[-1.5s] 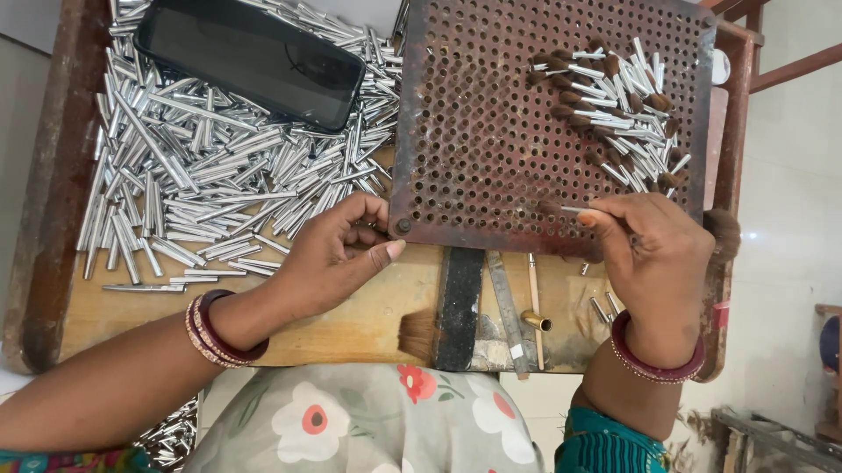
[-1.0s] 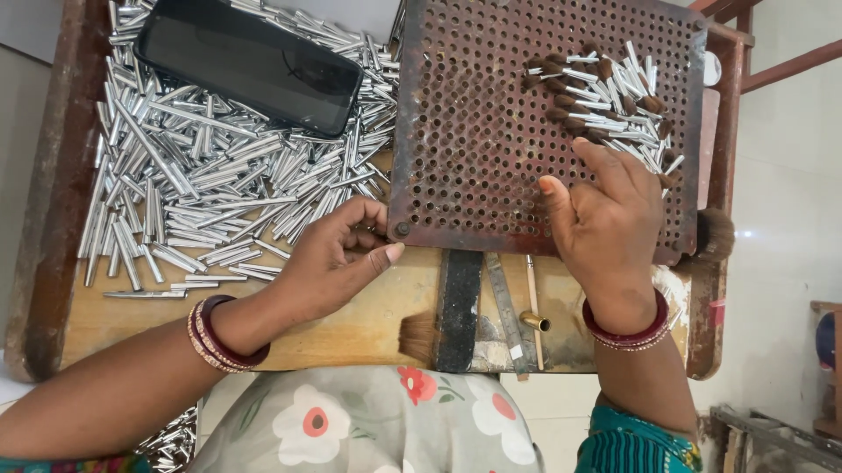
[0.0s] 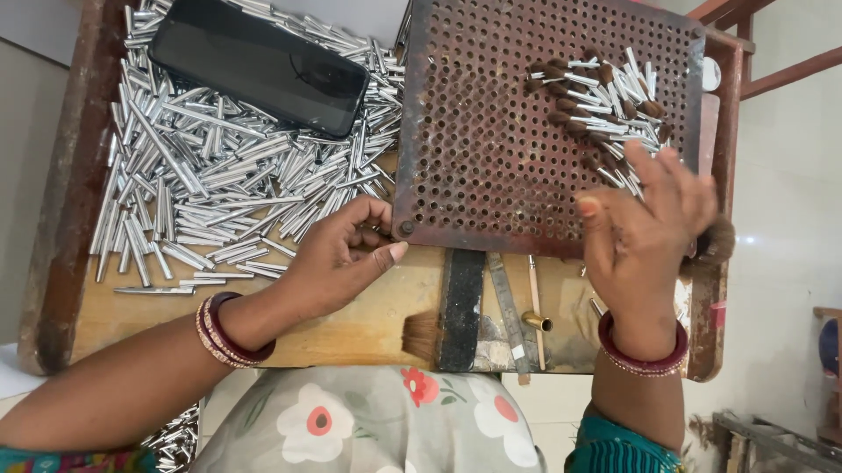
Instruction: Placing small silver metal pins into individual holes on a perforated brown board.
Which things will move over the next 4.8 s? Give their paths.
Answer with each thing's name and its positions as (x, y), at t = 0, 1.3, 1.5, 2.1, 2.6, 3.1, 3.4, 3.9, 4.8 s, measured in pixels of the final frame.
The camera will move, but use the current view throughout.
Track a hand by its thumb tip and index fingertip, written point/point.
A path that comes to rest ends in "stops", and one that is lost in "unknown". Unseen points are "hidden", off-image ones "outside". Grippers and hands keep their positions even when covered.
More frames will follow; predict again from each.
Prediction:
silver pin with brown bristles: hidden hidden hidden (615, 174) (579, 220) hidden hidden hidden hidden
silver pin with brown bristles: hidden hidden hidden hidden (591, 156) (591, 156) (591, 156) (622, 166) (564, 226)
left hand: (400, 252)/(394, 233) (400, 260)/(399, 228) (403, 259)/(401, 226) (399, 260)/(398, 228) (401, 258)/(398, 226) (402, 264)/(396, 234) (399, 260)/(399, 229) (400, 246)/(403, 218) (405, 251)/(401, 220)
right hand: (588, 199)/(583, 201) (554, 212)/(587, 214) (531, 196)/(577, 208) (619, 183)/(628, 178) (602, 225)/(610, 224) (570, 211)/(603, 211) (582, 171)/(602, 174) (631, 176)/(640, 181) (579, 223)/(597, 225)

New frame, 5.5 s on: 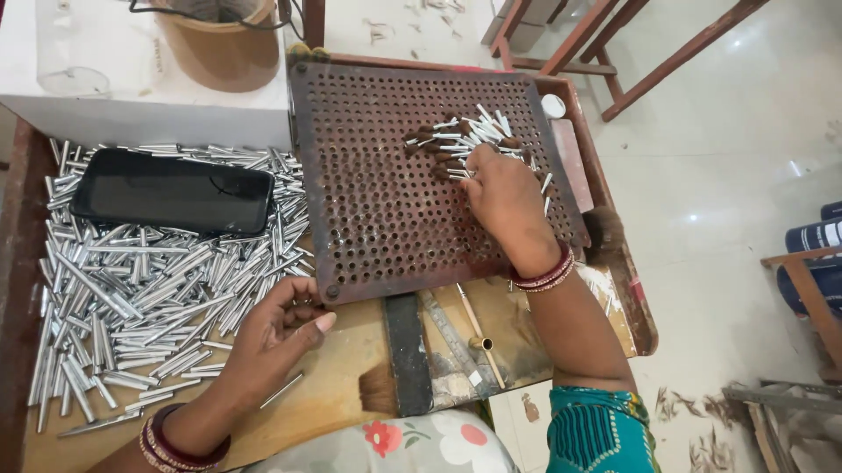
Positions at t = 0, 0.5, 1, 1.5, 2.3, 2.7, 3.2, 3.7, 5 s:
silver pin with brown bristles: (459, 175) (504, 238) (484, 261) hidden hidden hidden hidden hidden hidden
silver pin with brown bristles: hidden (471, 200) (471, 200) (467, 201) (510, 241) (496, 256) (482, 255) hidden hidden
silver pin with brown bristles: hidden hidden hidden hidden (501, 206) (501, 206) (501, 206) (502, 206) (471, 257)
right hand: (465, 178)/(476, 163) (519, 244)/(520, 233) (500, 255)/(508, 252) (469, 211)/(487, 208) (527, 246)/(530, 237) (513, 257)/(518, 248) (490, 240)/(506, 247) (514, 218)/(521, 214) (476, 259)/(473, 246)

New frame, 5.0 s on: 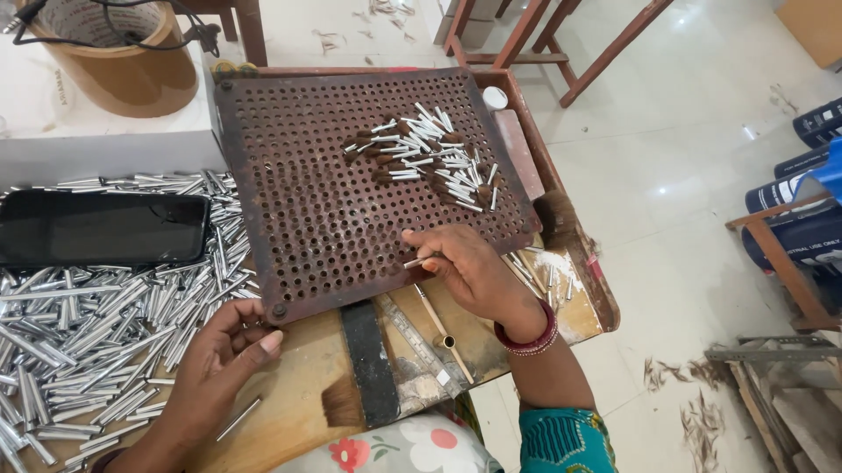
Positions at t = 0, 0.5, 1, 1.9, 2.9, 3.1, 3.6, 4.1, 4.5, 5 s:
silver pin with brown bristles: (420, 261) (428, 227) (453, 235) (427, 256) hidden hidden hidden hidden hidden hidden
silver pin with brown bristles: hidden hidden hidden hidden hidden (454, 213) (441, 237) (425, 242) hidden hidden
left hand: (274, 342)/(274, 317) (269, 333)/(273, 322) (275, 324)/(272, 324) (281, 330)/(277, 320) (279, 324)/(279, 309) (282, 322)/(278, 313) (281, 324)/(278, 312) stops
right hand: (426, 262)/(421, 250) (435, 234)/(436, 228) (471, 236)/(469, 226) (431, 244)/(459, 246) (452, 229)/(462, 224) (471, 221)/(473, 214) (456, 236)/(463, 232) (426, 230)/(453, 233) (457, 231)/(464, 231) (443, 228)/(451, 229)

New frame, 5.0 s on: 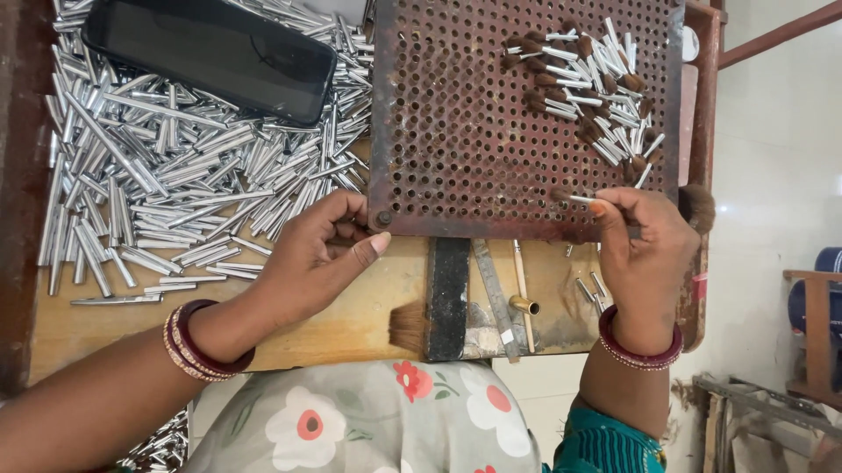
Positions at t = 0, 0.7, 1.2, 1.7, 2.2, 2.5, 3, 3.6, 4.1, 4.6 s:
silver pin with brown bristles: (601, 150) (594, 150) (584, 182) hidden hidden hidden hidden hidden hidden hidden
silver pin with brown bristles: hidden hidden (599, 150) (599, 150) (598, 150) (583, 168) (559, 168) hidden hidden hidden
silver pin with brown bristles: hidden hidden hidden hidden hidden hidden hidden (557, 122) (614, 148) (587, 172)
right hand: (600, 197)/(606, 202) (602, 162)/(611, 164) (605, 178)/(612, 183) (563, 166)/(601, 185) (613, 164)/(619, 161) (606, 171)/(612, 168) (575, 157)/(594, 169) (565, 140)/(577, 131) (629, 159)/(635, 150) (609, 171)/(617, 177)

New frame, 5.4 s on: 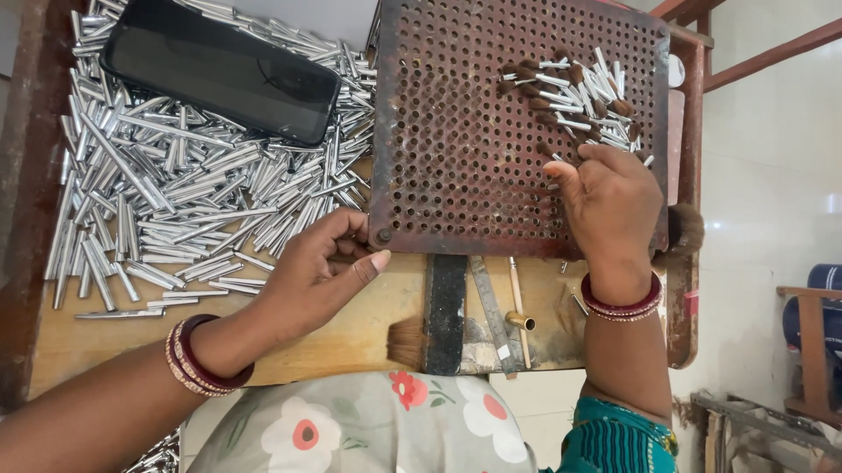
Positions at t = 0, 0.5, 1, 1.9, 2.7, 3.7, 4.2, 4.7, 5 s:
silver pin with brown bristles: (553, 155) (581, 152) (564, 199) hidden hidden hidden hidden hidden hidden
silver pin with brown bristles: hidden hidden hidden (595, 160) (567, 176) hidden hidden hidden hidden
silver pin with brown bristles: hidden hidden hidden hidden hidden hidden (597, 154) (590, 204) (557, 220)
right hand: (547, 167)/(584, 181) (595, 163)/(601, 167) (578, 195)/(589, 196) (608, 172)/(614, 164) (593, 179)/(596, 177) (531, 193)/(571, 198) (596, 179)/(601, 175) (604, 206)/(607, 207) (574, 224)/(583, 220)

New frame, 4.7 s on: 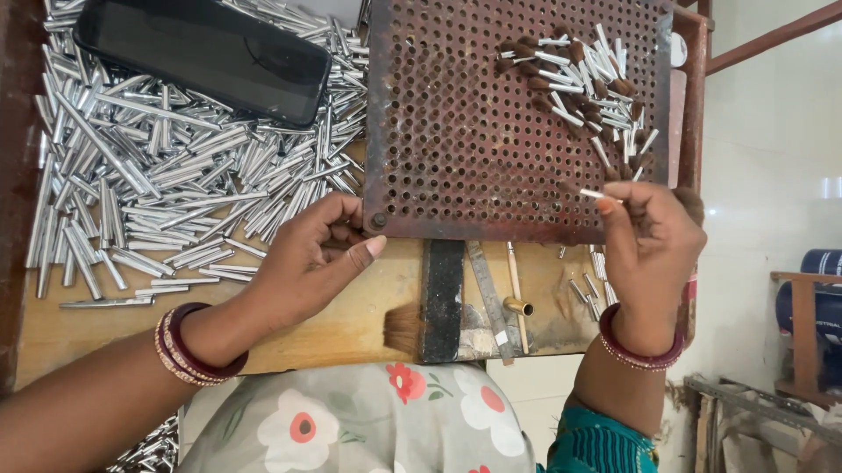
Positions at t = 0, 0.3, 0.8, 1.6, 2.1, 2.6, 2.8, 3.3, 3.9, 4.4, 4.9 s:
silver pin with brown bristles: (592, 193) (559, 210) (552, 211) hidden hidden hidden hidden hidden hidden hidden hidden
silver pin with brown bristles: (603, 156) (603, 156) (603, 156) (603, 156) (597, 145) (608, 202) (592, 222) (579, 228) hidden hidden hidden
silver pin with brown bristles: hidden hidden hidden hidden hidden (563, 115) (563, 115) (563, 115) (556, 115) (599, 148) (586, 217)
right hand: (607, 196)/(610, 197) (576, 214)/(585, 210) (565, 205)/(592, 211) (521, 184)/(556, 215) (606, 155)/(613, 159) (629, 196)/(633, 182) (615, 229)/(619, 226) (600, 222)/(607, 224) (568, 130)/(578, 129) (617, 163)/(620, 161) (610, 218)/(618, 218)

